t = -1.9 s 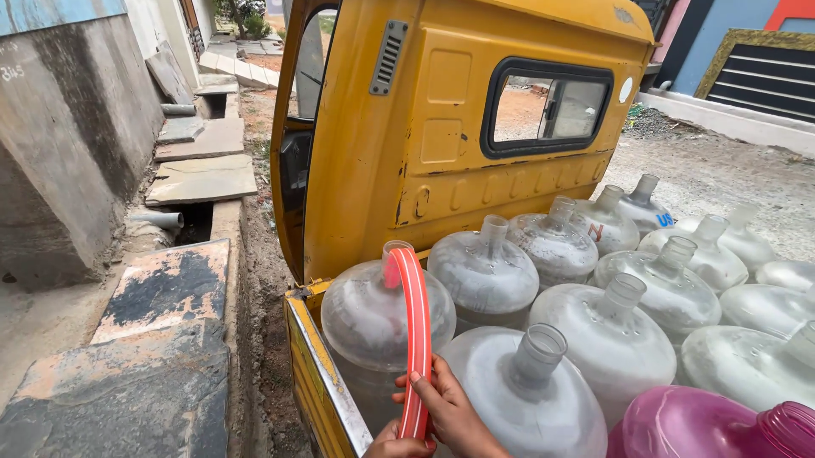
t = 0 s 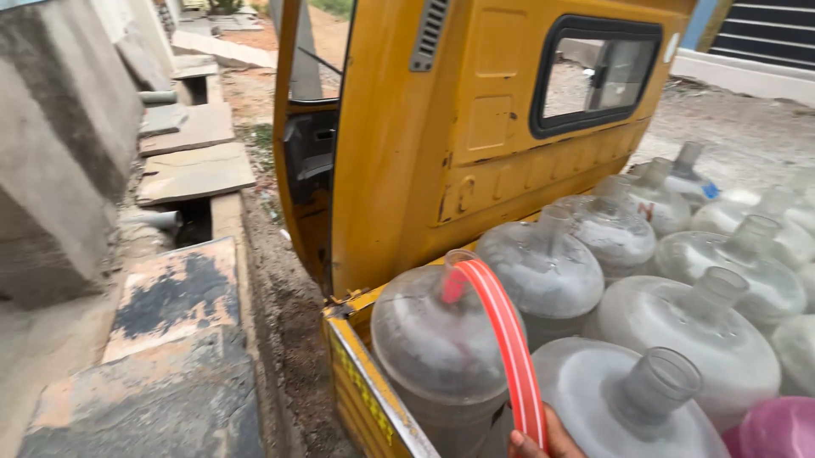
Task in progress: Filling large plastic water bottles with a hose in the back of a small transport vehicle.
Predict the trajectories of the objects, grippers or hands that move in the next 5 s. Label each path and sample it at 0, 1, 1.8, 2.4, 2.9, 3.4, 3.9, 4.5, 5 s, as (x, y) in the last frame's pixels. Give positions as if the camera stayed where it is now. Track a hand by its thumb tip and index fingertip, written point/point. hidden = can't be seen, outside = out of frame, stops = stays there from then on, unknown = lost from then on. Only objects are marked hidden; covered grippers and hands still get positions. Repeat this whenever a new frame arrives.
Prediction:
red hose with white stripes: (522, 375) hidden (505, 358) (522, 371) (522, 373) (525, 376) (530, 381) (536, 374) (538, 380)

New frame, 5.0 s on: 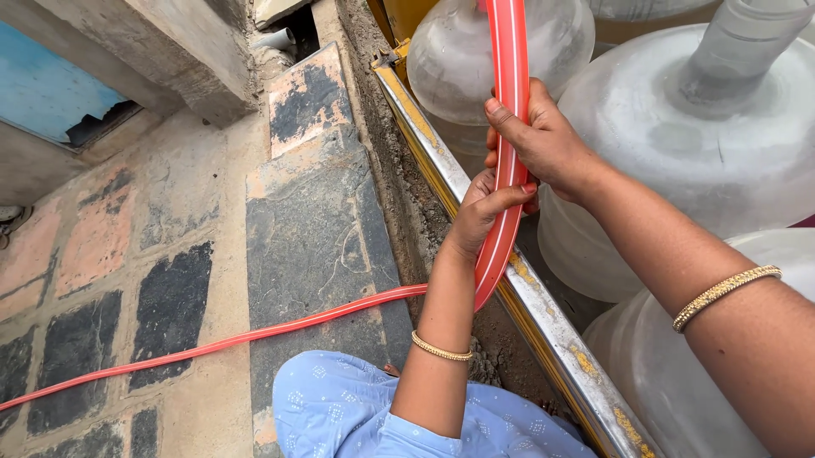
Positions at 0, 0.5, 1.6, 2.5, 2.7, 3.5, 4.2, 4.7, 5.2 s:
right hand: (490, 103)/(496, 96) (489, 107)/(495, 99) (493, 112)/(500, 110) (488, 115)/(493, 112) (488, 114)/(493, 111) (481, 113)/(486, 112) stops

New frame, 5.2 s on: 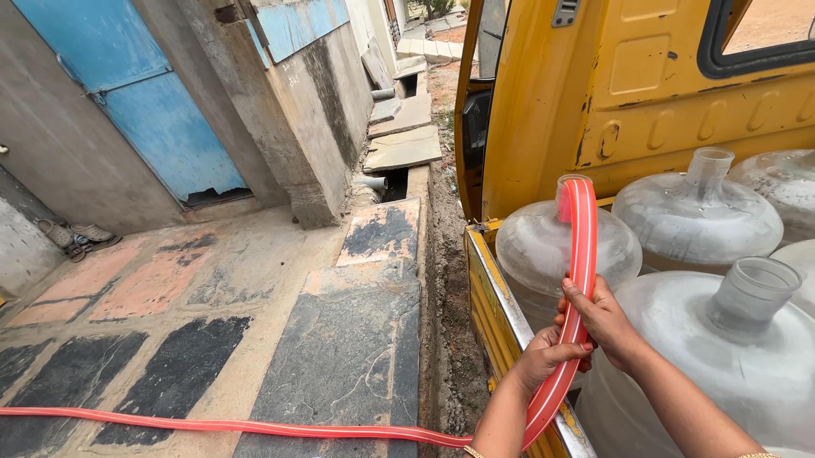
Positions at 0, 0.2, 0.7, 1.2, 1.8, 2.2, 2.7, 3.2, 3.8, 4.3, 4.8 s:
left hand: (584, 347)/(589, 343) (584, 346)/(587, 342) (585, 347)/(587, 342) (585, 347)/(586, 342) (584, 349)/(587, 343) (583, 349)/(586, 344) (583, 348)/(585, 342) (582, 348)/(585, 345) (581, 347)/(585, 343) (574, 330)/(585, 346) (574, 329)/(580, 350)
right hand: (567, 280)/(568, 284) (566, 279)/(566, 281) (566, 280)/(566, 280) (566, 279)/(565, 280) (566, 281)/(566, 282) (566, 281)/(565, 282) (564, 283)/(565, 283) (549, 292)/(567, 280) stops

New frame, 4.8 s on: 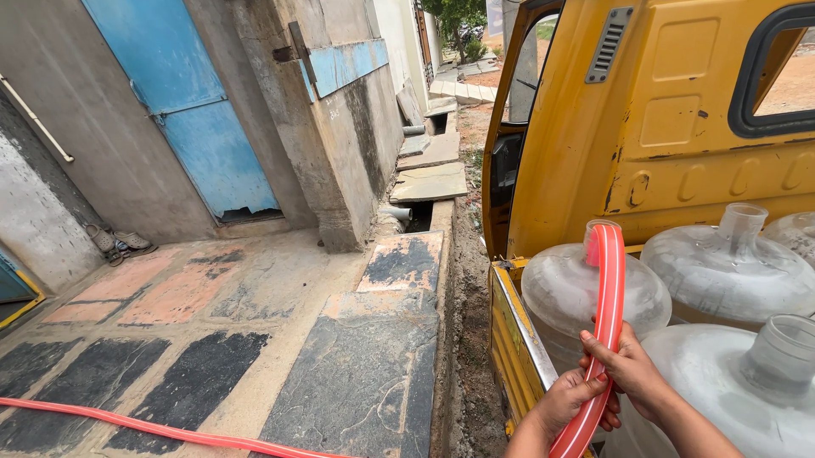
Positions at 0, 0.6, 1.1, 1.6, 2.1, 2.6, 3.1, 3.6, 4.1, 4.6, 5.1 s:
right hand: (584, 330)/(597, 321) (582, 330)/(597, 321) (582, 330)/(596, 321) (582, 330)/(596, 322) (584, 330)/(595, 322) (594, 321)/(591, 328) stops

